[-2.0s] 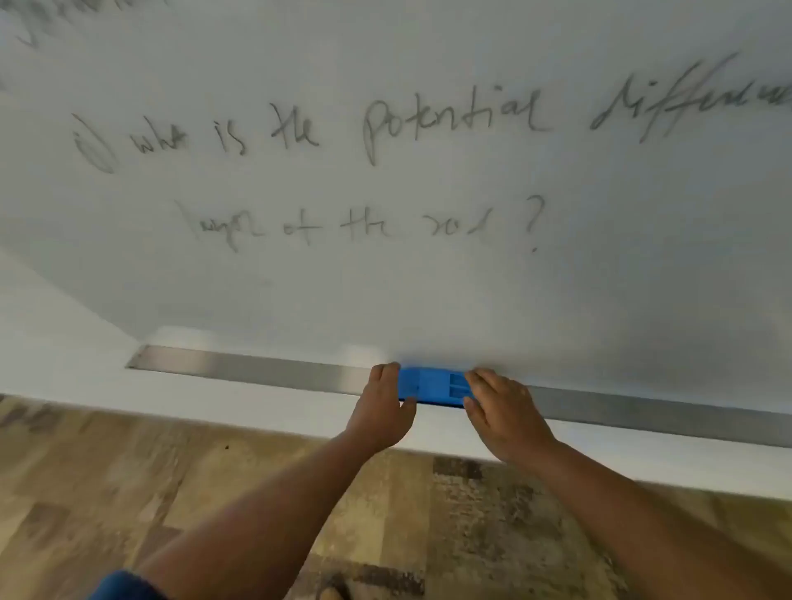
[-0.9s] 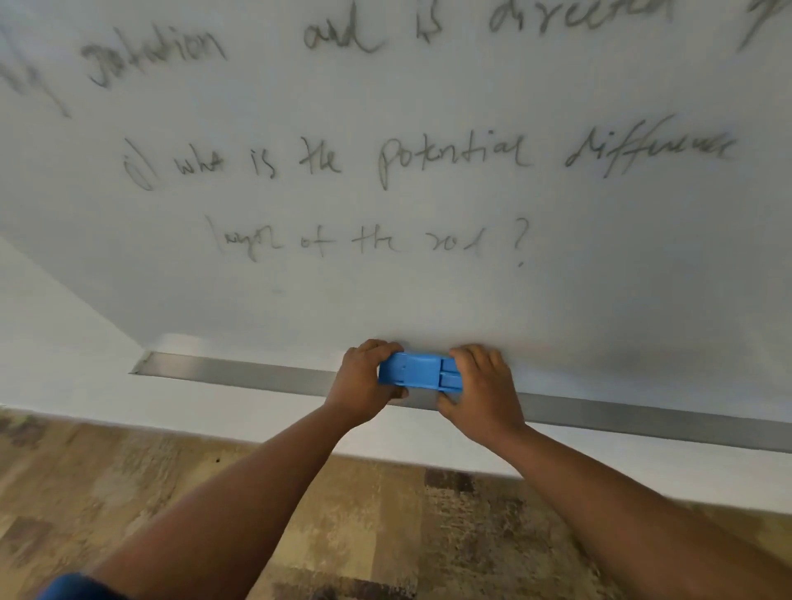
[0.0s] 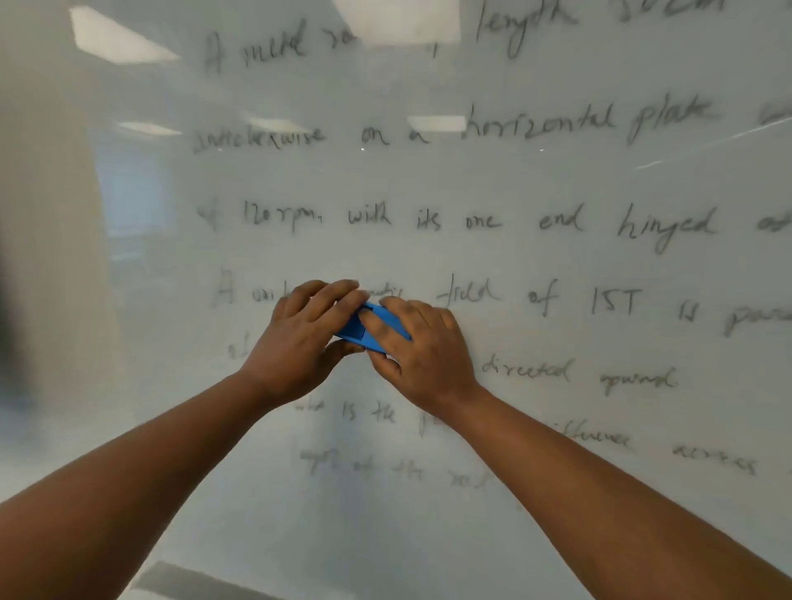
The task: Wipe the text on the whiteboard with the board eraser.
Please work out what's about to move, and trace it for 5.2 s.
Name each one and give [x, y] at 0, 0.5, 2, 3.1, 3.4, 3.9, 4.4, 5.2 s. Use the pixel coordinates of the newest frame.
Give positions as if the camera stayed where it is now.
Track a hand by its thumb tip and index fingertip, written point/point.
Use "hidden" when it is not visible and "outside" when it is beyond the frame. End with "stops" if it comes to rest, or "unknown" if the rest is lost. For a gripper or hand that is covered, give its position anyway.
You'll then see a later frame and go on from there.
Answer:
blue board eraser: [375, 329] [292, 149] outside outside outside [340, 33] outside [499, 3]
left hand: [360, 343]/[362, 296] [269, 166]/[273, 103] [161, 23]/outside [170, 33]/[186, 4] [187, 27]/outside [257, 20]/outside [346, 7]/outside outside
right hand: [375, 340]/[371, 306] [285, 171]/[283, 124] outside [247, 1]/outside outside [330, 51]/[331, 19] outside [495, 33]/outside

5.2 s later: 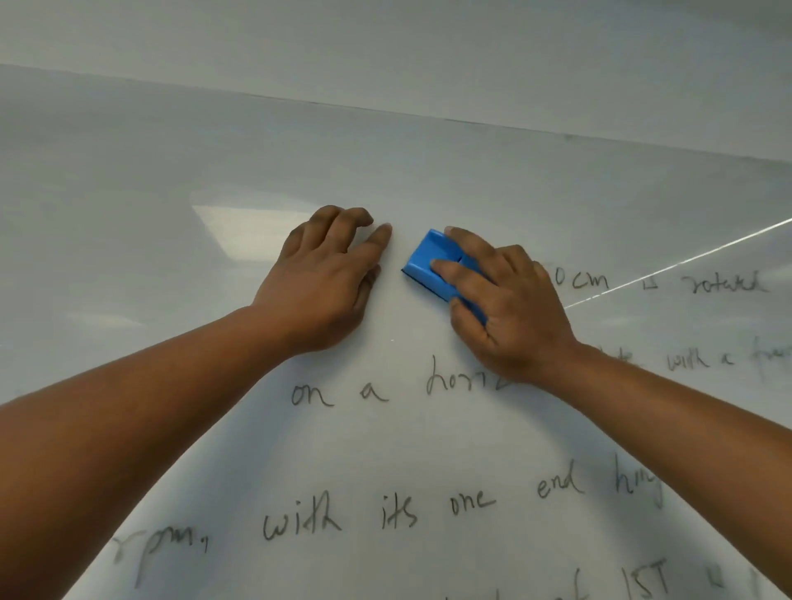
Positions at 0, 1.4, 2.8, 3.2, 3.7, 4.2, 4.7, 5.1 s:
blue board eraser: [452, 275] [645, 256] outside [784, 338] outside [784, 322] [670, 339] [628, 338]
left hand: [371, 263]/[379, 220] [594, 265]/[580, 225] [620, 267]/[609, 229] [619, 271]/[609, 232] [620, 271]/[610, 234] [614, 271]/[614, 234] [611, 283]/[600, 252] [559, 279]/[578, 253]
right hand: [454, 299]/[436, 264] [641, 279]/[637, 250] outside [775, 354]/[777, 327] outside [766, 339]/[777, 313] [664, 364]/[658, 328] [623, 367]/[619, 329]

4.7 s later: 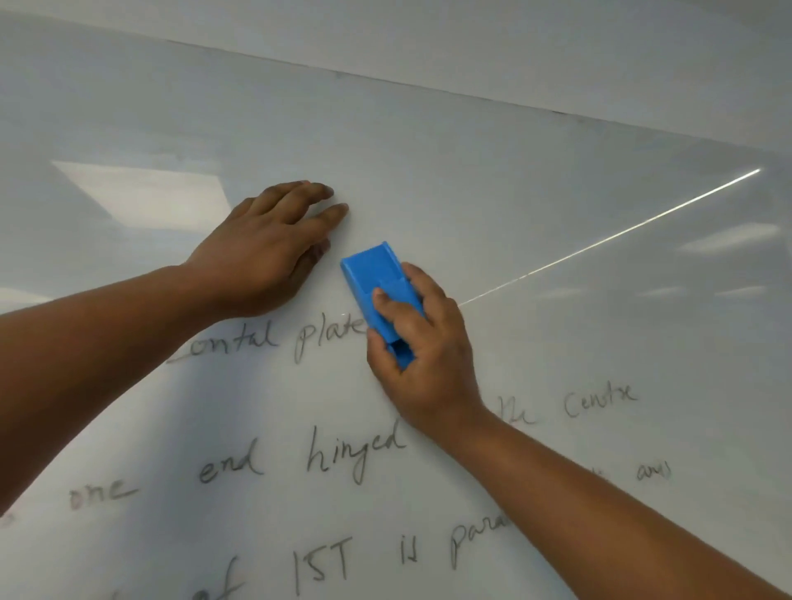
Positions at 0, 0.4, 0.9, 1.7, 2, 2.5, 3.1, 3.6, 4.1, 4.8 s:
blue board eraser: [389, 302] [339, 302] [306, 288] [212, 323] [158, 363] [170, 298] [132, 339] [14, 288] outside outside
left hand: [324, 240]/[340, 206] [281, 236]/[314, 207] [185, 228]/[228, 195] [69, 223]/[120, 188] [61, 220]/[109, 188] [58, 217]/[107, 187] [61, 220]/[103, 194] outside outside outside
right hand: [375, 329]/[381, 291] [328, 334]/[334, 292] [294, 313]/[308, 277] [214, 352]/[205, 310] [145, 397]/[151, 359] [162, 320]/[167, 285] [128, 358]/[123, 325] outside/[5, 281] outside outside

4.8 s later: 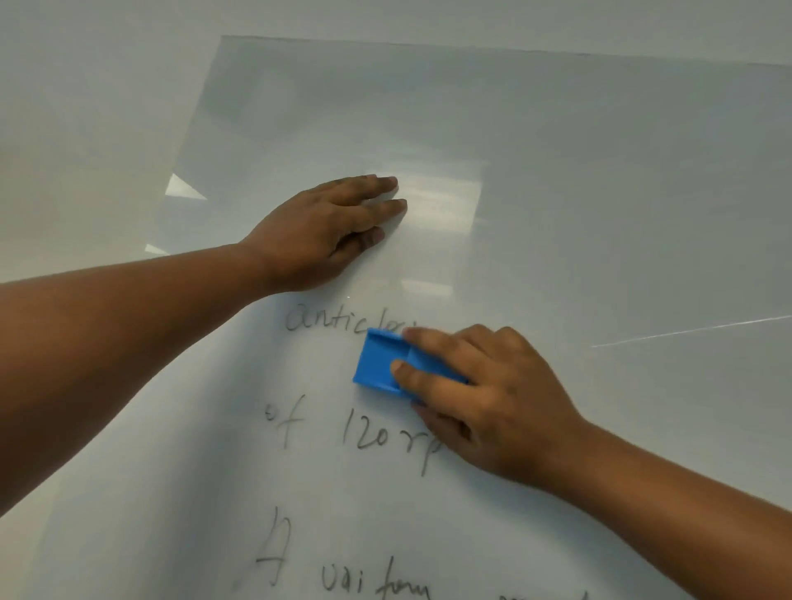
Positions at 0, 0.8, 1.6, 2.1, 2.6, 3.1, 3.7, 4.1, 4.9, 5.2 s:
blue board eraser: [412, 367] [352, 290] [319, 321] [320, 347] [315, 448] [402, 501] [614, 414] [660, 463] [767, 478] outside
left hand: [377, 229]/[399, 200] [325, 232]/[344, 199] [291, 211]/[305, 183] [312, 258]/[315, 200] [315, 268]/[319, 209] [346, 292]/[339, 253] [468, 310]/[481, 267] [494, 324]/[520, 281] [665, 399]/[673, 323] [771, 422]/[774, 341]
right hand: [421, 392]/[407, 358] [354, 318]/[355, 285] [332, 344]/[323, 316] [333, 374]/[320, 344] [334, 459]/[321, 443] [412, 516]/[410, 493] [595, 434]/[625, 401] [652, 491]/[675, 453] [750, 502]/[767, 465] outside

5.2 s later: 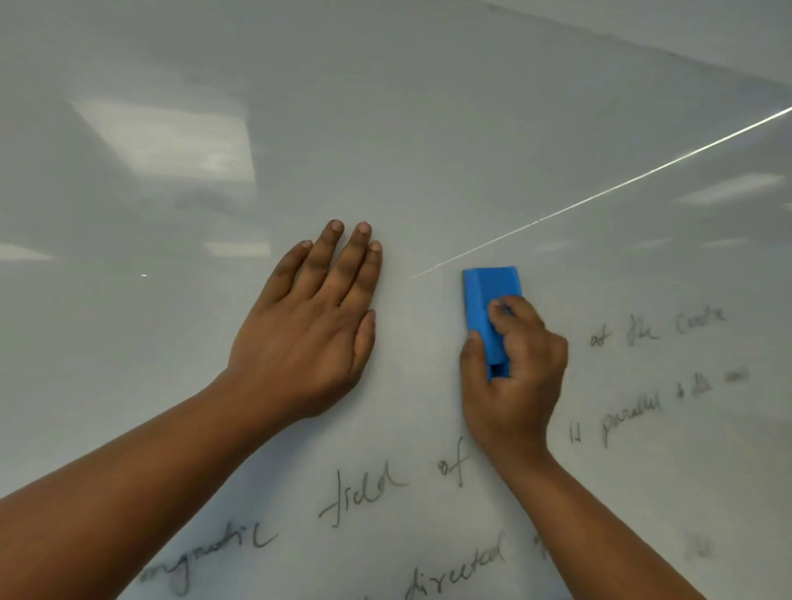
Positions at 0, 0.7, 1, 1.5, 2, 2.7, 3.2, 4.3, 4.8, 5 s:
blue board eraser: [496, 319] [611, 318] [589, 336] [663, 306] [734, 294] [770, 303] [754, 352] [718, 344] [670, 379] [707, 347]
left hand: [369, 310]/[369, 239] [459, 297]/[447, 235] [522, 300]/[509, 242] [577, 296]/[568, 245] [621, 296]/[616, 245] [627, 297]/[622, 254] [609, 311]/[632, 280] [605, 313]/[629, 288] [598, 312]/[623, 287] [595, 311]/[610, 296]
right hand: [477, 336]/[492, 311] [596, 332]/[608, 312] [583, 351]/[587, 326] [656, 322]/[666, 301] [721, 304]/[734, 290] [757, 312]/[770, 293] [748, 363]/[748, 339] [707, 355]/[705, 332] [665, 392]/[660, 363] [694, 358]/[710, 338]

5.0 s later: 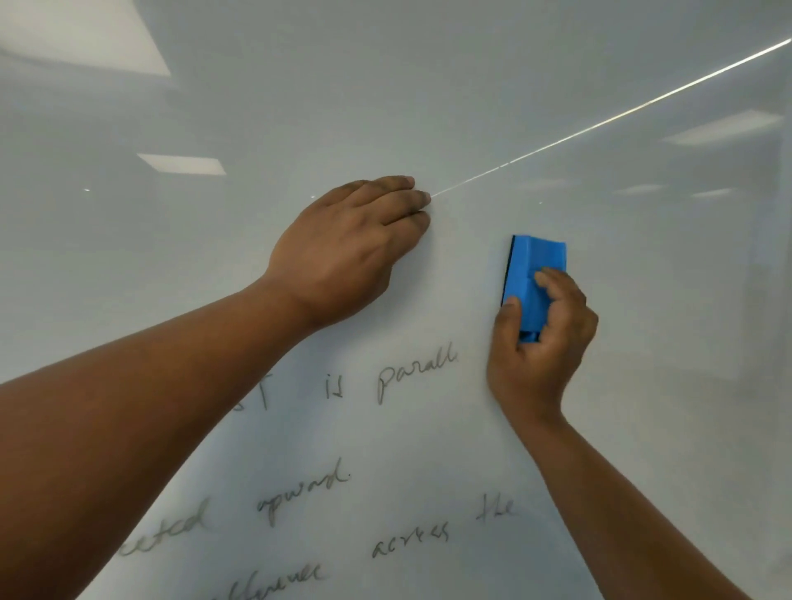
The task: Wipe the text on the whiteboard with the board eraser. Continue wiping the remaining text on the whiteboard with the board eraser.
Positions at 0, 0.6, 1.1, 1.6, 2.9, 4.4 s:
blue board eraser: [533, 287] [380, 374] [412, 300] [382, 309] [276, 290] outside
left hand: [382, 232]/[412, 213] [291, 213]/[317, 182] [185, 249]/[231, 213] [140, 261]/[191, 220] outside outside
right hand: [516, 301]/[541, 277] [359, 398]/[369, 369] [387, 317]/[407, 294] [349, 324]/[375, 300] [241, 315]/[267, 282] outside

